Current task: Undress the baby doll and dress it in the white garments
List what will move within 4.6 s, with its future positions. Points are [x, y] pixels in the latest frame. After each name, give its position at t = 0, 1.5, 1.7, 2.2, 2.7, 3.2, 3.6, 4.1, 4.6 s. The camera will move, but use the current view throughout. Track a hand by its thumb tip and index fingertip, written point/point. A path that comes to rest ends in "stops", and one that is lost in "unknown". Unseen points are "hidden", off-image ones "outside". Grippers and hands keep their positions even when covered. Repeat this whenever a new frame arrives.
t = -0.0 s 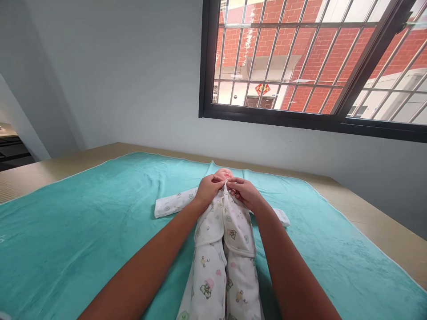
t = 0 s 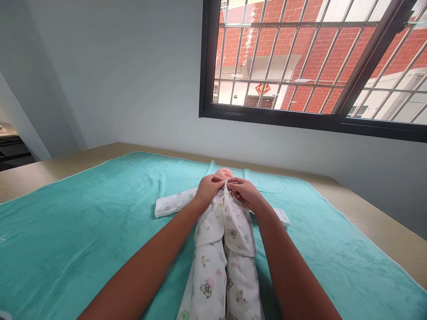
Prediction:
left hand: [227, 182]/[224, 182] [223, 183]/[226, 186] [224, 183]/[225, 186] [224, 184]/[228, 185] [222, 185]/[230, 182] [220, 186]/[229, 183] [212, 209]/[220, 203] [222, 220]/[228, 213] [219, 213]/[219, 217]
right hand: [227, 186]/[227, 184] [228, 184]/[226, 184] [235, 180]/[232, 179] [230, 183]/[229, 184] [234, 183]/[233, 186] [229, 186]/[223, 180] [241, 229]/[232, 215] [229, 217]/[228, 222] [230, 217]/[234, 224]

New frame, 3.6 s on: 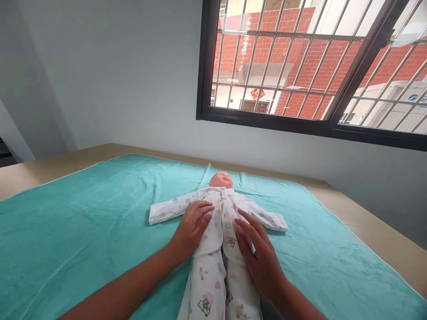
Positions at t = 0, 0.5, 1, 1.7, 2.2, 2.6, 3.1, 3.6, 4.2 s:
left hand: [210, 216]/[219, 209] [221, 227]/[227, 219] [218, 219]/[218, 224] [223, 219]/[225, 221] [225, 222]/[225, 224] [225, 219]/[224, 222] [224, 221]/[223, 224] [221, 221]/[223, 217] [220, 220]/[220, 216]
right hand: [240, 236]/[231, 222] [228, 223]/[227, 229] [228, 223]/[233, 231] [226, 219]/[232, 232] [227, 221]/[230, 237] [227, 225]/[229, 234] [221, 225]/[227, 230] [223, 223]/[225, 229] [223, 223]/[225, 230]

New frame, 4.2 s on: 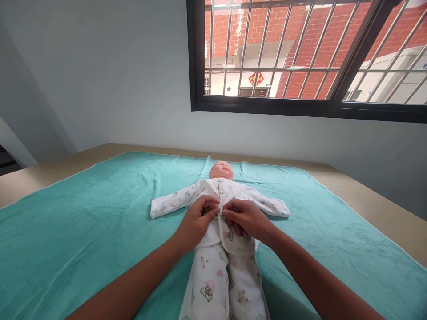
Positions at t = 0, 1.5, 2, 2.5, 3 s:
white patterned baby shirt: [221, 204] [223, 211] stops
left hand: [219, 209]/[220, 205] [218, 249]/[215, 260] [164, 186]/[160, 194] [165, 197]/[160, 198] [154, 186]/[151, 186]
right hand: [223, 211]/[226, 218] [250, 257]/[246, 263] [291, 205]/[289, 206] [284, 206]/[285, 211] [306, 196]/[305, 201]

